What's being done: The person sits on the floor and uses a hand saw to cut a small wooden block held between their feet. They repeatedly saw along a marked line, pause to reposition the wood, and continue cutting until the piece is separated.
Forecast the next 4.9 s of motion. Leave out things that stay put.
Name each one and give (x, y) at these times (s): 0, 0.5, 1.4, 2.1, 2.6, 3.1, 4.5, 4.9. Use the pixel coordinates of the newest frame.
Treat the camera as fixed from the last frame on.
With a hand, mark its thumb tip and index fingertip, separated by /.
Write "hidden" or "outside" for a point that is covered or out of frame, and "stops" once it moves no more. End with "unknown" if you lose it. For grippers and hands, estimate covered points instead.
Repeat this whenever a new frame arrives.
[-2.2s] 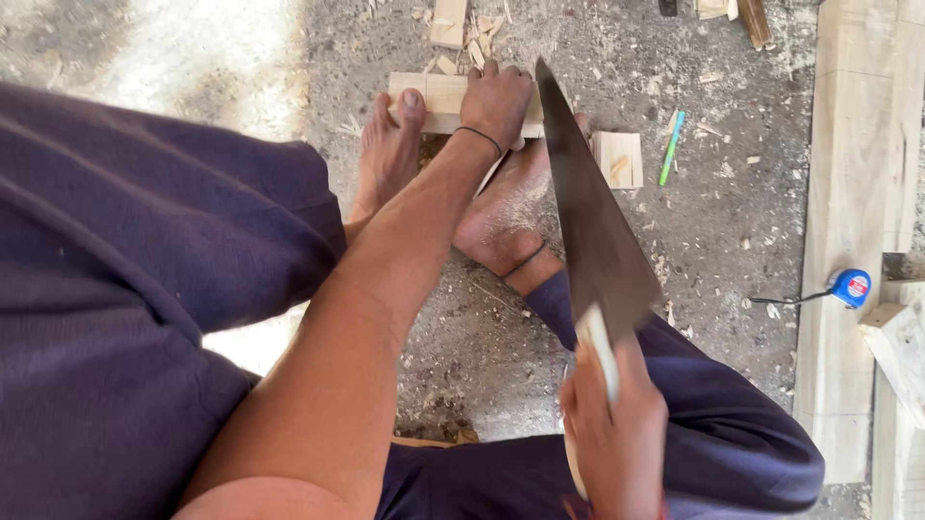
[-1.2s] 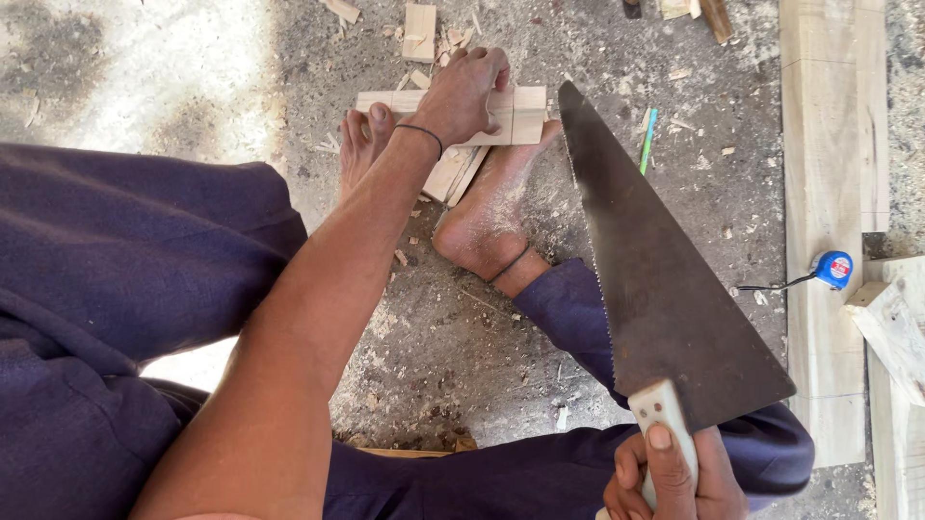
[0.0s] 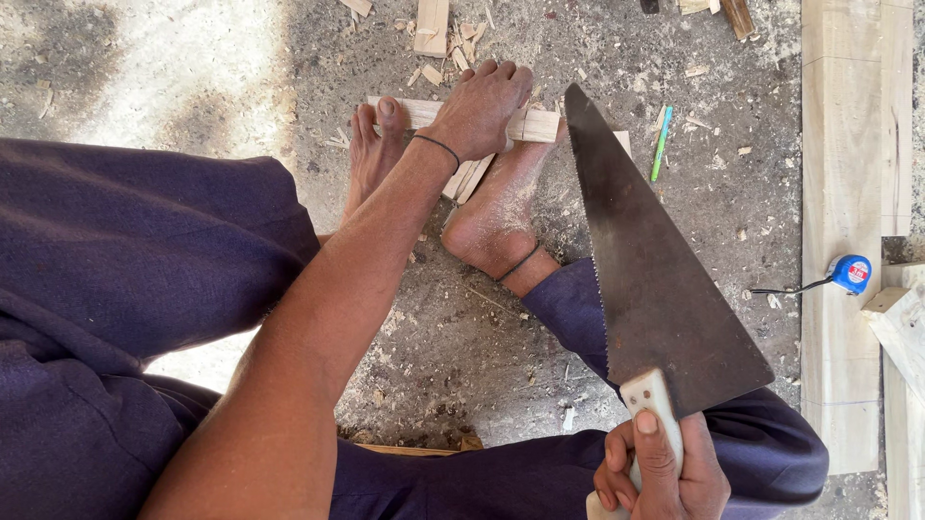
hand saw with white handle: (656, 289) (652, 280) (620, 247) (572, 181) (573, 191) (598, 244) (697, 271) (660, 256)
small wooden block with pencil lines: (462, 120) (453, 100) (455, 110) (455, 110) (454, 112) (455, 113) (474, 41) (441, 71)
left hand: (501, 138)/(518, 93) (494, 147)/(495, 58) (512, 167)/(505, 78) (501, 152)/(494, 85) (500, 150)/(498, 85) (501, 147)/(497, 82) outside (438, 102)/(452, 48)
right hand: (651, 412)/(652, 373) (636, 406)/(634, 377) (625, 368)/(618, 343) (568, 290)/(564, 285) (571, 293)/(570, 286) (590, 354)/(594, 337) (681, 415)/(678, 383) (650, 370)/(653, 344)

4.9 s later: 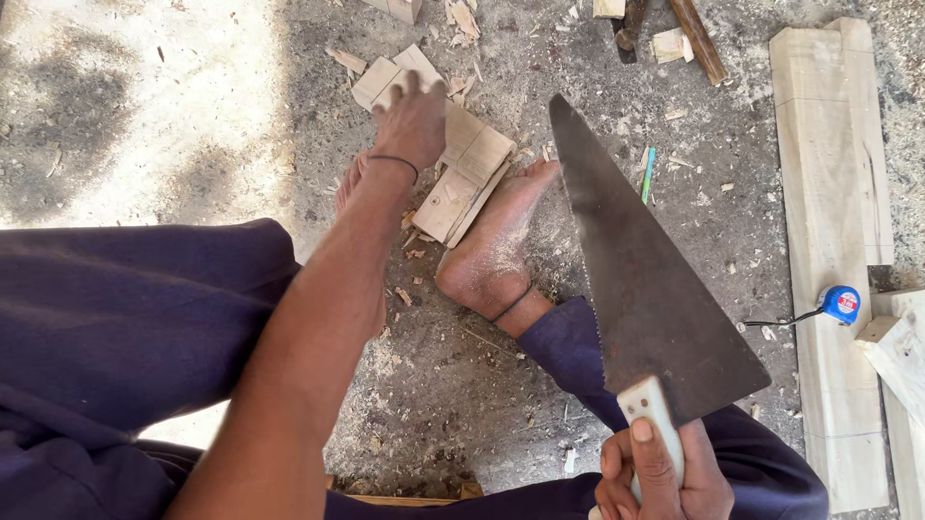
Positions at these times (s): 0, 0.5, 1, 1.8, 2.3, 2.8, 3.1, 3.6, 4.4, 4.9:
hand saw with white handle: (650, 296) (639, 279) (643, 284) (599, 267) (582, 264) (582, 263) (574, 237) (575, 239) (569, 249) (559, 223)
small wooden block with pencil lines: (434, 118) (437, 155) (431, 135) (452, 150) (452, 157) stops
left hand: (431, 147)/(444, 97) (485, 205)/(498, 138) (494, 163)/(481, 92) (498, 181)/(496, 119) (493, 203)/(498, 131) stops
right hand: (647, 412)/(649, 383) (635, 404)/(626, 376) (635, 413)/(627, 382) (600, 383)/(586, 374) (589, 370)/(577, 356) (590, 371)/(575, 365) (577, 331)/(572, 346) (577, 330)/(568, 337) (565, 349)/(556, 346) (557, 328)/(553, 338)

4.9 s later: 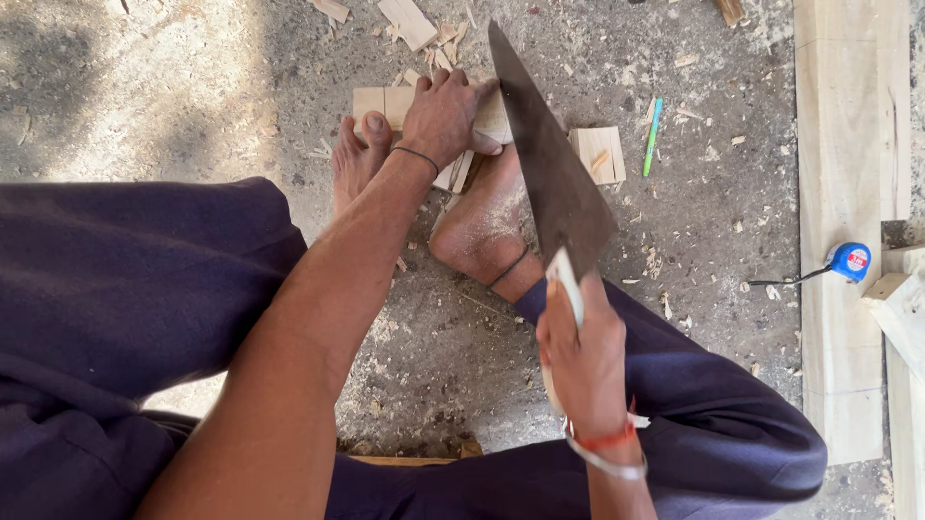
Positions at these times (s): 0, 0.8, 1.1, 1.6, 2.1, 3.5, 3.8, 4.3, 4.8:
hand saw with white handle: (556, 182) (588, 267) (551, 181) (544, 157) (548, 157) (605, 291) (545, 153) (554, 169) (570, 210)
left hand: (493, 159)/(494, 82) (490, 154)/(491, 80) (491, 153)/(491, 76) (491, 153)/(492, 75) (486, 159)/(484, 74) (486, 151)/(481, 89) stops
right hand: (554, 291)/(550, 302) (577, 371)/(574, 353) (549, 296)/(546, 298) (539, 260)/(539, 266) (541, 257)/(540, 270) (594, 409)/(595, 377) (543, 249)/(545, 267) (552, 272)/(551, 280) (563, 310)/(564, 309)

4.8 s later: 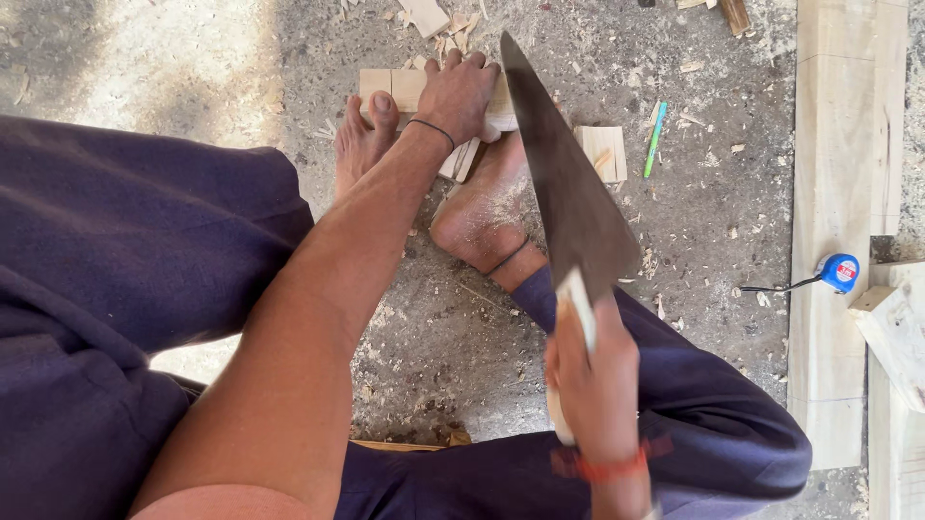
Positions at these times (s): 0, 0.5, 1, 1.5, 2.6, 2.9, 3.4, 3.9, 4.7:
hand saw with white handle: (572, 202) (583, 234) (602, 299) (602, 292) (587, 262) (558, 161) (581, 225) (594, 287) (549, 145)
right hand: (561, 301)/(561, 301) (575, 339)/(573, 330) (580, 392)/(583, 367) (593, 400)/(596, 383) (581, 383)/(583, 367) (555, 270)/(556, 285) (569, 328)/(569, 321) (580, 392)/(586, 360) (542, 262)/(546, 271)

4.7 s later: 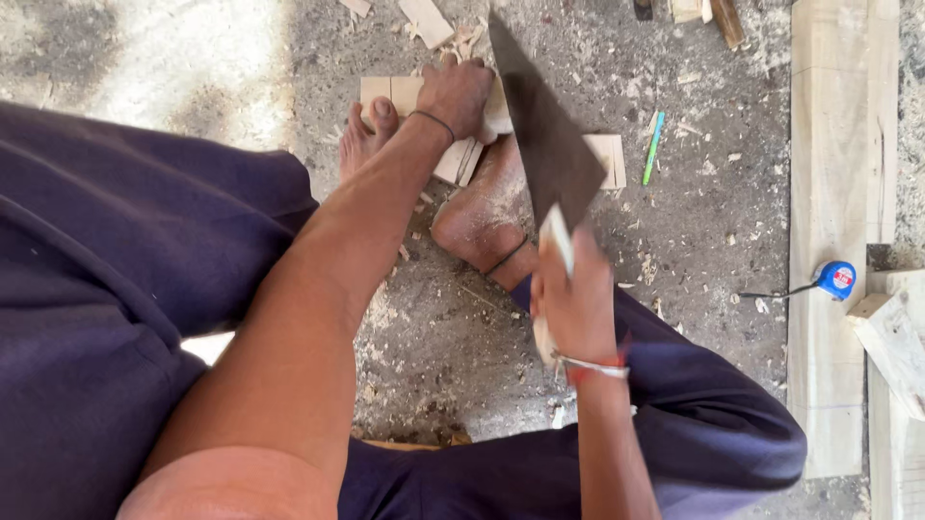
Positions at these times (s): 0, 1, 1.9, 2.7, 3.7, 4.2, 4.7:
hand saw with white handle: (549, 152) (590, 286) (545, 144) (564, 180) (596, 290) (608, 317) (573, 222)
right hand: (543, 265)/(546, 274) (576, 371)/(575, 378) (537, 236)/(541, 249) (558, 285)/(560, 288) (586, 400)/(590, 368) (601, 434)/(610, 399) (565, 328)/(564, 328)

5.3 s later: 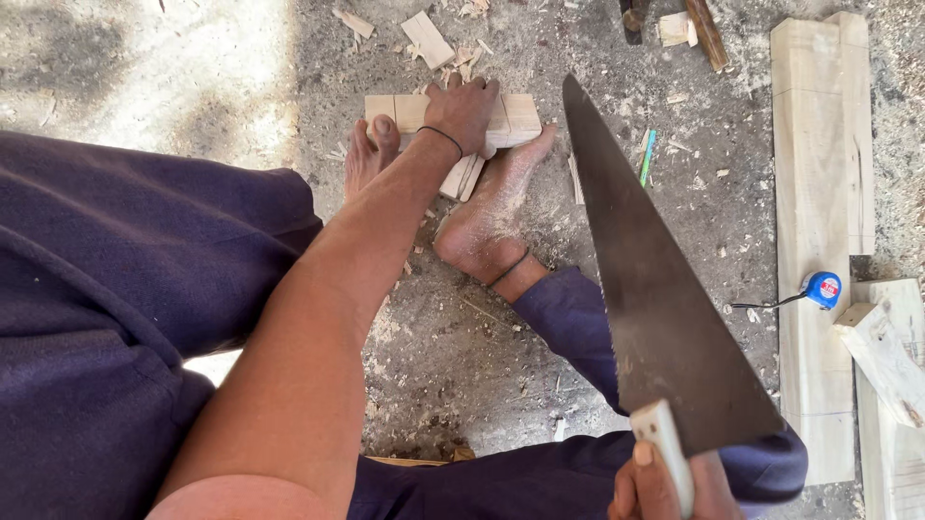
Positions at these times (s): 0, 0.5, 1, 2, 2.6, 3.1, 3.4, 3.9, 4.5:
hand saw with white handle: (659, 311) (652, 267) (630, 257) (580, 235) (572, 231) (575, 217) (555, 174) (551, 159) (553, 181)
left hand: (487, 159)/(487, 92) (491, 153)/(489, 125) (497, 124)/(501, 84) (493, 175)/(494, 103) (490, 173)/(496, 103) stops
right hand: (643, 433)/(649, 411) (636, 394)/(637, 371) (617, 385)/(617, 360) (573, 337)/(564, 322) (564, 331)/(561, 313) (568, 312)/(558, 306) (548, 273)/(547, 283) (545, 256)/(541, 266) (550, 277)/(550, 272)

